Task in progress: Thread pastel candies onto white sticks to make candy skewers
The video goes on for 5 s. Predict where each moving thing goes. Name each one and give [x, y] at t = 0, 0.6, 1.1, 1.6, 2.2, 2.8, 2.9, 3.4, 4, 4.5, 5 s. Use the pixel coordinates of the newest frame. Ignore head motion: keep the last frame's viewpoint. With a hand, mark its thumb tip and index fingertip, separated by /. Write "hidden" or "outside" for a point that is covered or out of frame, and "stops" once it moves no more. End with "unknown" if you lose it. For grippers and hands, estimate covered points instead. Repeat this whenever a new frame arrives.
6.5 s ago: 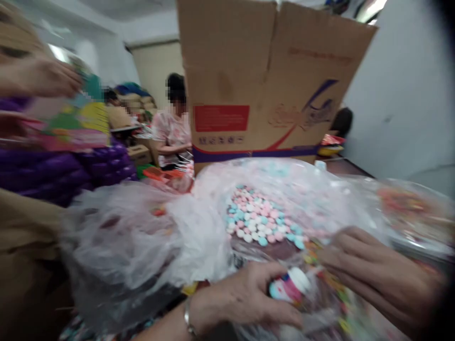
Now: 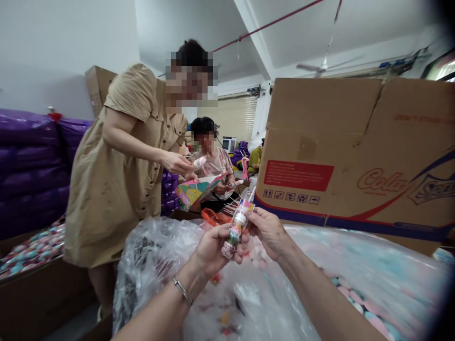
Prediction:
wrapped pastel candy skewer: [237, 227] [231, 223] [228, 218] stops
left hand: [233, 232]/[243, 231] [234, 240]/[229, 228] [230, 227]/[225, 228] [228, 229]/[223, 230] [227, 230]/[224, 229] [228, 230]/[224, 228] [228, 230]/[224, 228] [229, 234]/[221, 225] [223, 239]/[223, 221] [223, 237]/[222, 222] [225, 238]/[236, 239]
right hand: [245, 210]/[245, 218] [233, 210]/[235, 214] [230, 201]/[233, 204] [233, 202]/[234, 207] [234, 202]/[235, 207] [234, 202]/[235, 206] [235, 202]/[236, 206] [236, 202]/[237, 207] [234, 202]/[235, 207] [238, 200]/[235, 207] [236, 205]/[232, 205]

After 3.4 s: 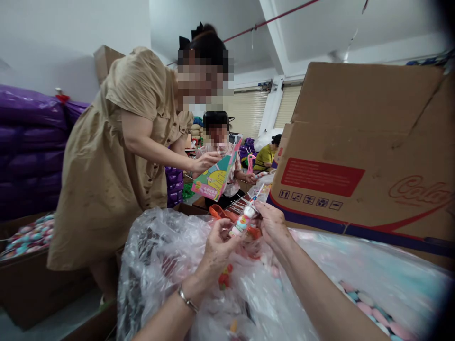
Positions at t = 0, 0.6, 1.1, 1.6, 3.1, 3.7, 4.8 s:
wrapped pastel candy skewer: [245, 219] [243, 220] [246, 217] [247, 220] [247, 228] [248, 226] [248, 234]
left hand: [243, 235]/[233, 225] [235, 240]/[236, 221] [235, 238]/[235, 221] [241, 241]/[252, 242] [250, 245]/[246, 247] [250, 247]/[246, 247] [249, 245]/[248, 239]
right hand: [251, 201]/[252, 206] [250, 202]/[249, 207] [258, 200]/[251, 207] [258, 206]/[249, 204] [253, 207]/[250, 214] [255, 205]/[252, 215] [250, 213]/[250, 223]

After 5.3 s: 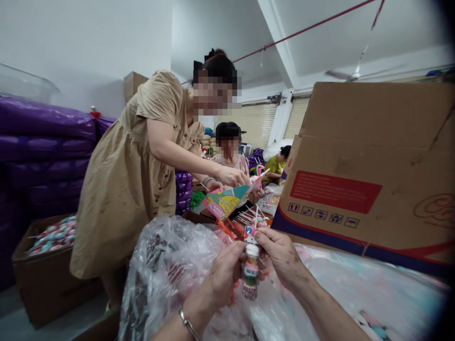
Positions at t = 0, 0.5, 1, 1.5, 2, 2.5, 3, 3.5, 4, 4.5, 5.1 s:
wrapped pastel candy skewer: [251, 260] [253, 264] [255, 255] [256, 256] [257, 259] [250, 231] [241, 224] [242, 222] [243, 227] [246, 230] [266, 246]
left hand: [247, 244]/[256, 254] [248, 250]/[261, 267] [263, 268]/[262, 266] [268, 269]/[264, 266] [268, 271]/[264, 268] [243, 237]/[243, 242] [228, 229]/[229, 221] [221, 225]/[230, 235] [231, 230]/[227, 233] [235, 236]/[230, 239] [257, 250]/[254, 256]
right hand: [252, 232]/[252, 243] [255, 232]/[254, 242] [260, 230]/[257, 242] [259, 234]/[257, 246] [260, 236]/[259, 249] [257, 212]/[256, 219] [247, 210]/[249, 215] [254, 208]/[253, 211] [253, 215]/[254, 209] [255, 217]/[256, 213] [273, 228]/[276, 231]

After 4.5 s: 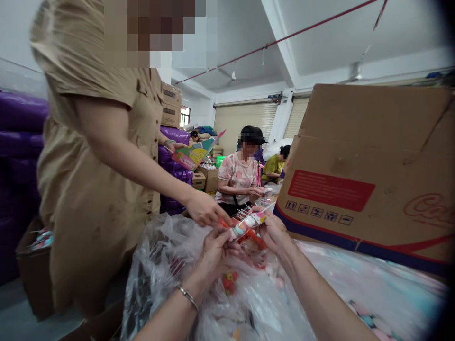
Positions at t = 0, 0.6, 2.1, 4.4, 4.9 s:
wrapped pastel candy skewer: [245, 225] [264, 240] hidden hidden hidden
left hand: [235, 230]/[230, 234] [256, 243]/[253, 249] unknown
right hand: [254, 213]/[255, 209] [271, 222]/[274, 226] unknown

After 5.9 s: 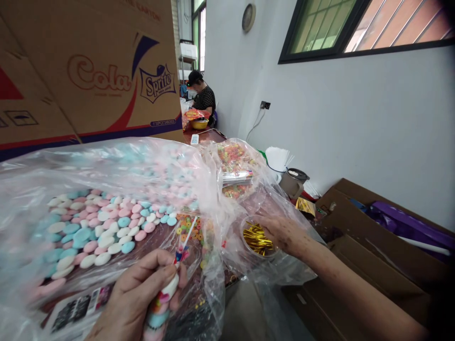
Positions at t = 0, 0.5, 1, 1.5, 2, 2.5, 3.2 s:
wrapped pastel candy skewer: [164, 296] [169, 299] [189, 300] [179, 297] [158, 338] hidden hidden
gold twist tie: hidden hidden [213, 257] [197, 261] hidden hidden hidden
left hand: [184, 262]/[175, 279] [191, 267]/[181, 281] [206, 263]/[200, 276] [195, 259]/[191, 268] [202, 332]/[193, 331] [187, 272]/[197, 272] [129, 251]/[157, 276]
right hand: [266, 229]/[251, 225] [268, 230]/[253, 221] [223, 255]/[220, 274] [203, 262]/[198, 278] [191, 316]/[188, 321] [201, 255]/[192, 264] [178, 239]/[176, 249]

